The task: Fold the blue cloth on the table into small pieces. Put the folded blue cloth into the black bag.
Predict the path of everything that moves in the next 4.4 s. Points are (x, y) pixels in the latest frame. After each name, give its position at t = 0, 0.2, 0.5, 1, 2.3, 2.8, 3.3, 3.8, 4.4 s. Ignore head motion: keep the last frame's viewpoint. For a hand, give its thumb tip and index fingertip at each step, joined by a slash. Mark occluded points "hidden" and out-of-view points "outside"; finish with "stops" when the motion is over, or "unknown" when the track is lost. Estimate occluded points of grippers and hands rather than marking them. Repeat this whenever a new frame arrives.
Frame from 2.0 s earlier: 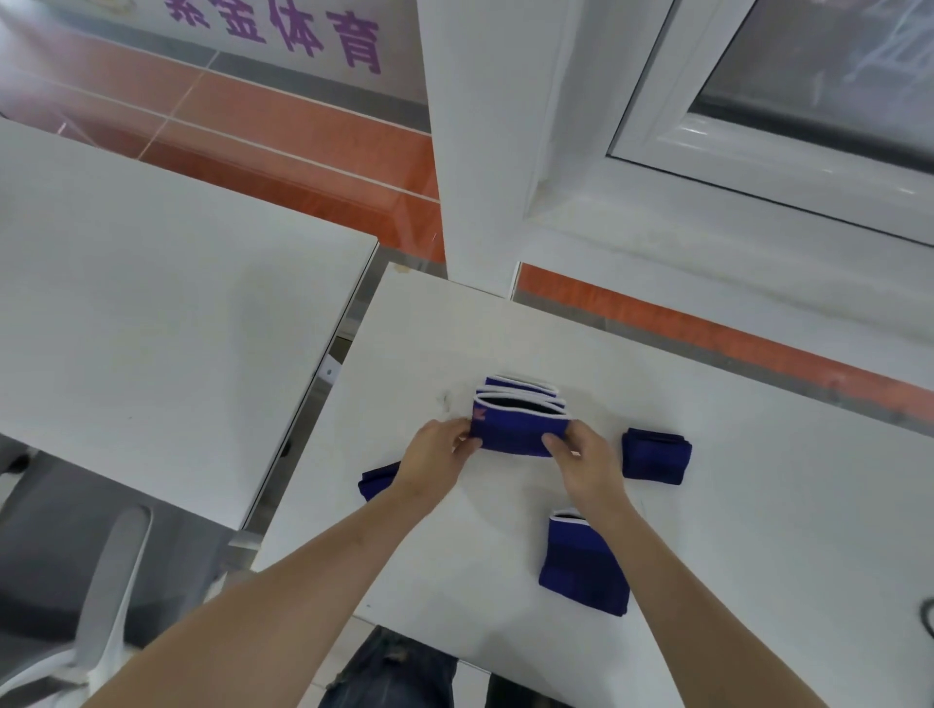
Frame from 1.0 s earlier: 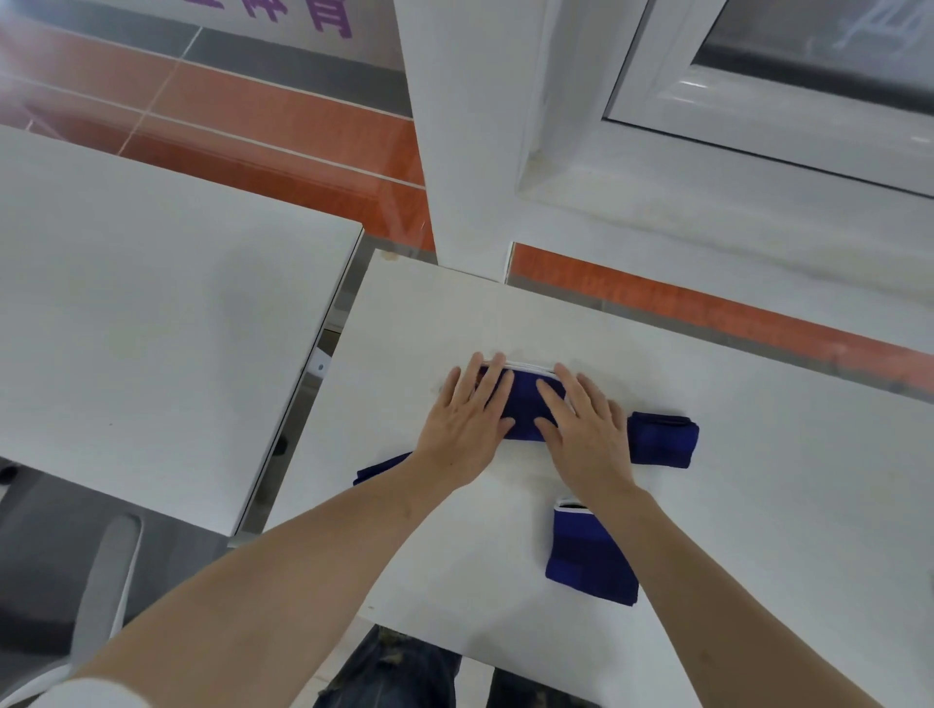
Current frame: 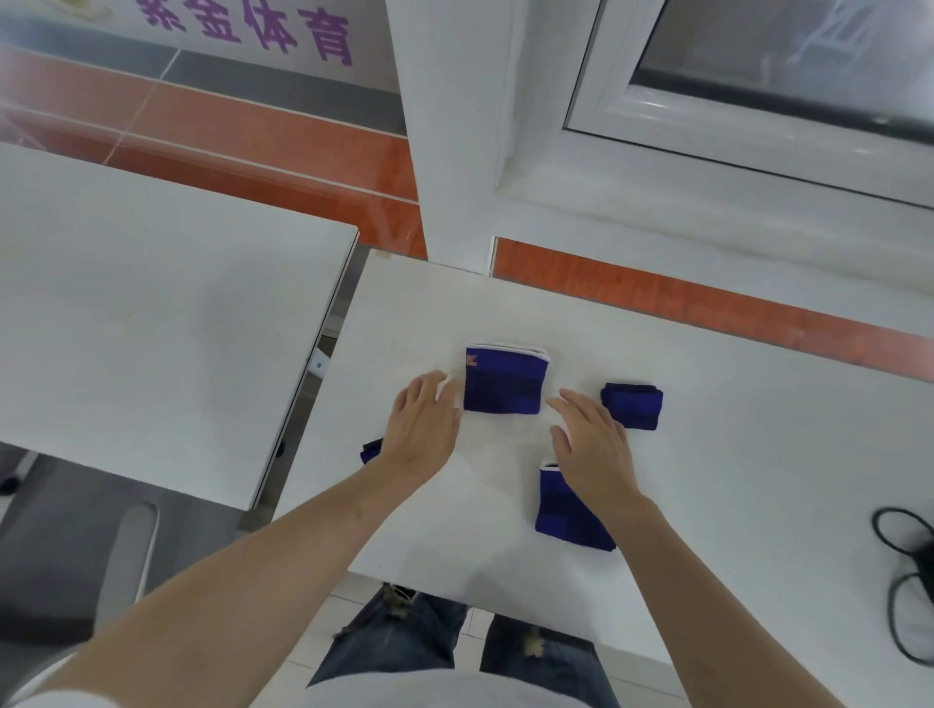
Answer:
small folded blue cloth: (374, 451) (374, 451) (374, 451) (440, 462) (605, 438) (913, 635) outside outside outside
small folded blue cloth: (632, 406) (632, 406) (632, 406) (632, 406) (705, 463) outside outside outside outside
left hand: (454, 408)/(455, 382) (428, 433)/(425, 406) (422, 461)/(404, 420) (438, 474)/(425, 437) (581, 422)/(579, 402) (813, 554)/(817, 498) outside outside outside
right hand: (561, 426)/(555, 399) (570, 467)/(572, 437) (564, 479)/(573, 444) (591, 445)/(590, 421) (721, 462)/(720, 445) outside outside outside outside

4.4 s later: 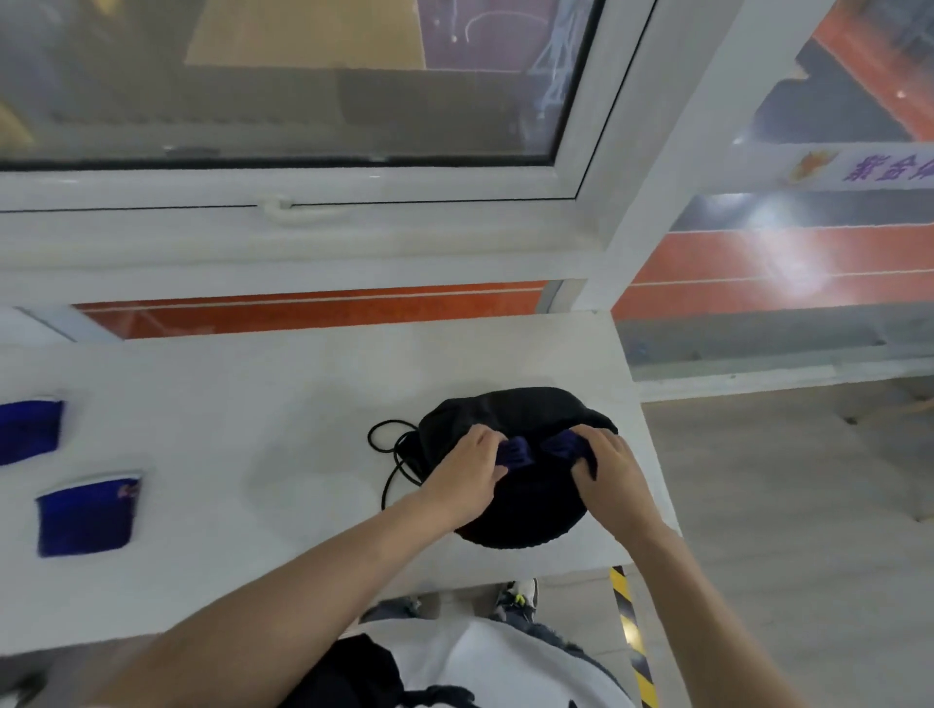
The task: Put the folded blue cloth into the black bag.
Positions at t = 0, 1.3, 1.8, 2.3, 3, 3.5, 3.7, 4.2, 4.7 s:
small folded blue cloth: (512, 453) (510, 427) (512, 446) (519, 450) (492, 460) stops
small folded blue cloth: (566, 448) (547, 431) (543, 441) (546, 442) (542, 446) stops
left hand: (503, 463)/(503, 438) (504, 430)/(497, 425) (502, 449)/(500, 443) (503, 437)/(505, 428) (443, 452)/(434, 431) (156, 573)/(148, 546) (68, 608)/(62, 581) outside outside
right hand: (584, 462)/(571, 433) (563, 424)/(546, 412) (553, 431)/(534, 424) (553, 435)/(543, 421) (517, 440)/(513, 421) (270, 526)/(270, 500) (181, 545)/(182, 519) (56, 508)/(56, 499) (55, 505)/(75, 470)

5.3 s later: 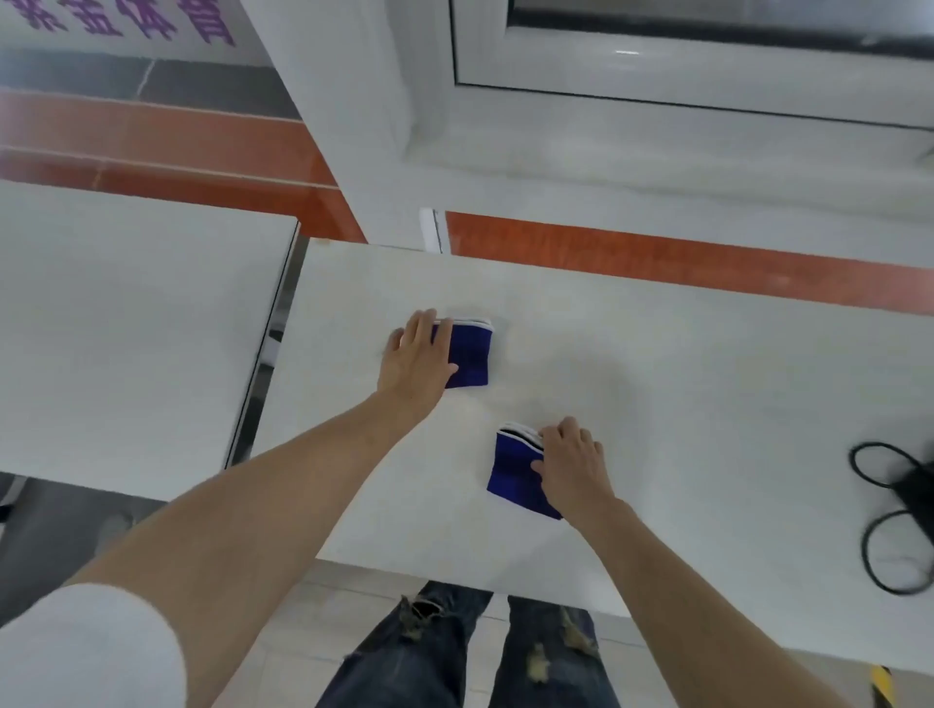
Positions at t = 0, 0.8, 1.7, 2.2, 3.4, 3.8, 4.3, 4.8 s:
blue cloth with white trim: (458, 353) (459, 412) (731, 511) outside outside outside outside outside
blue cloth with white trim: (527, 472) (536, 460) outside outside outside outside outside outside
left hand: (449, 365)/(439, 322) (463, 423)/(434, 387) (722, 499)/(718, 464) outside outside outside outside outside
right hand: (537, 458)/(546, 442) (556, 451)/(557, 437) outside outside outside outside outside outside

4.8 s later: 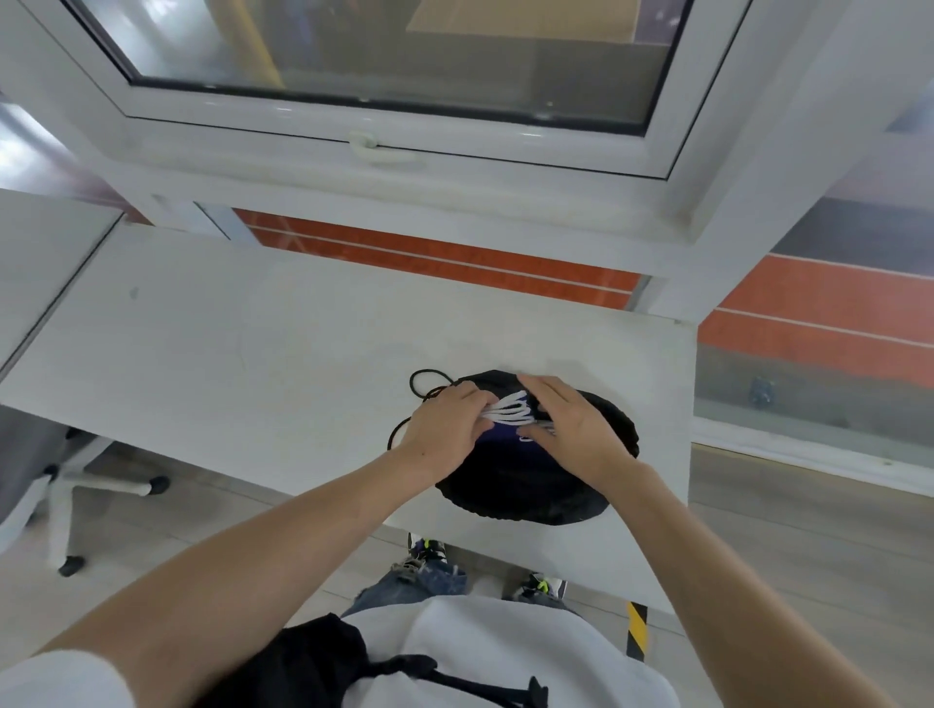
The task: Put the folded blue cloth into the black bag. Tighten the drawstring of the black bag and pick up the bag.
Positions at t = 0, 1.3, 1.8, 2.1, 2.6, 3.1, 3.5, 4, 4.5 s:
blue cloth with white trim: (501, 418) (485, 425) (484, 417) (490, 408) (489, 415) (489, 415) (502, 386) hidden hidden
blue cloth with white trim: (531, 436) (531, 436) (531, 436) (531, 436) (531, 436) (531, 436) (536, 401) hidden hidden
black drawstring bag: (531, 453) (539, 445) (544, 440) (542, 441) (535, 442) (528, 441) (533, 392) (519, 395) (524, 402)
left hand: (487, 415)/(494, 396) (432, 378)/(436, 391) (439, 367)/(438, 382) (433, 372)/(431, 385) (439, 367)/(437, 377) (441, 353)/(439, 383) (424, 286)/(419, 313) (377, 272)/(386, 307) (415, 297)/(407, 329)
right hand: (522, 427)/(523, 379) (514, 421)/(507, 407) (507, 435)/(502, 407) (482, 451)/(459, 432) (541, 420)/(532, 408) (622, 428)/(627, 456) (655, 325)/(657, 357) (648, 356)/(665, 388) (676, 359)/(666, 387)

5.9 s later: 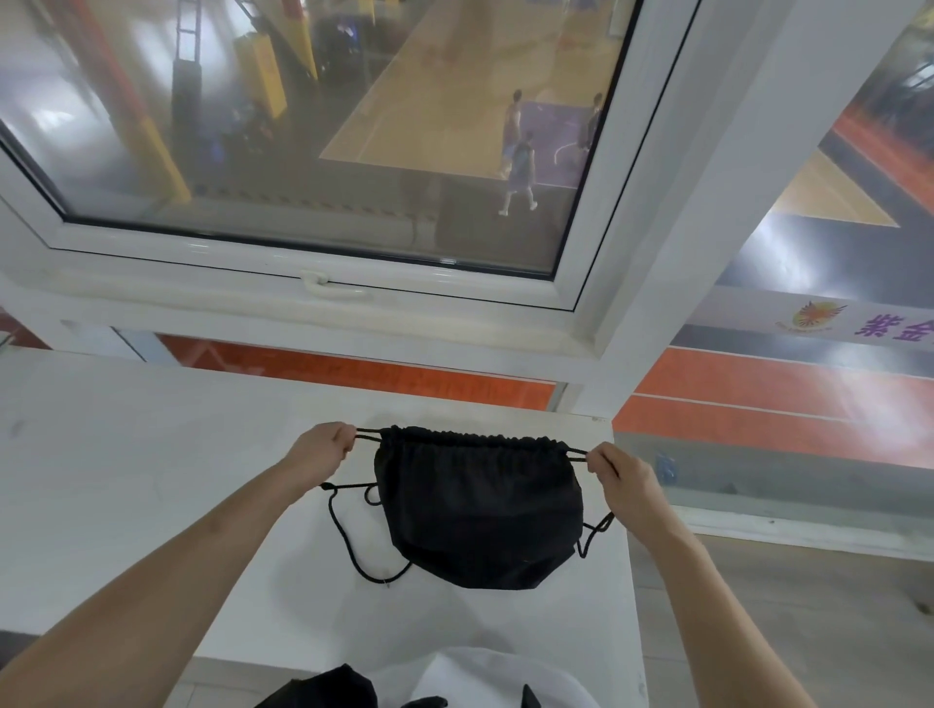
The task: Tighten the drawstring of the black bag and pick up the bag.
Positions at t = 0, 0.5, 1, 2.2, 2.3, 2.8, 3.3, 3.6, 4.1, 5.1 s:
black drawstring bag: (480, 507) (482, 510) (484, 511) (464, 516) (464, 520) (486, 539) (307, 615) outside hidden hidden
left hand: (345, 432)/(344, 454) (386, 448)/(391, 476) (370, 436)/(366, 453) (347, 503)/(356, 520) (348, 505)/(357, 522) (368, 549)/(359, 536) (134, 658)/(97, 636) outside unknown
right hand: (600, 462)/(596, 478) (569, 472)/(570, 491) (593, 469)/(601, 494) (430, 460)/(438, 424) (437, 469)/(441, 430) (463, 510)/(462, 472) (257, 545)/(234, 500) outside unknown

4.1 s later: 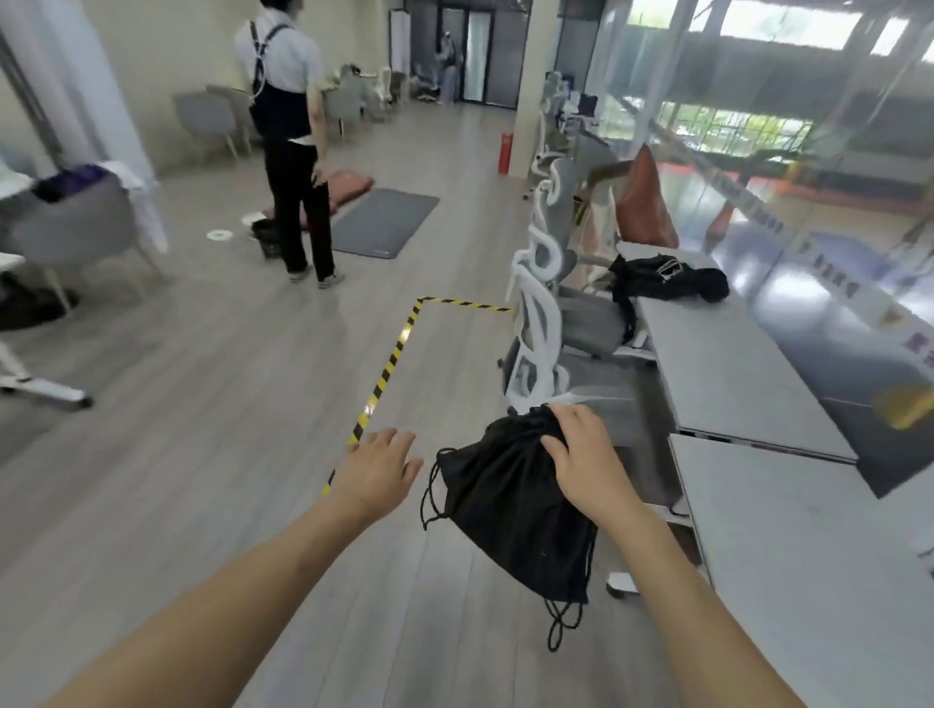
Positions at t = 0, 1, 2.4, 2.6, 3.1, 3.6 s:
black drawstring bag: (521, 502) (168, 325) outside outside outside outside
left hand: (418, 455)/(410, 436) (59, 350)/(33, 358) outside outside outside outside
right hand: (547, 435)/(547, 410) (146, 281)/(135, 272) outside outside outside outside

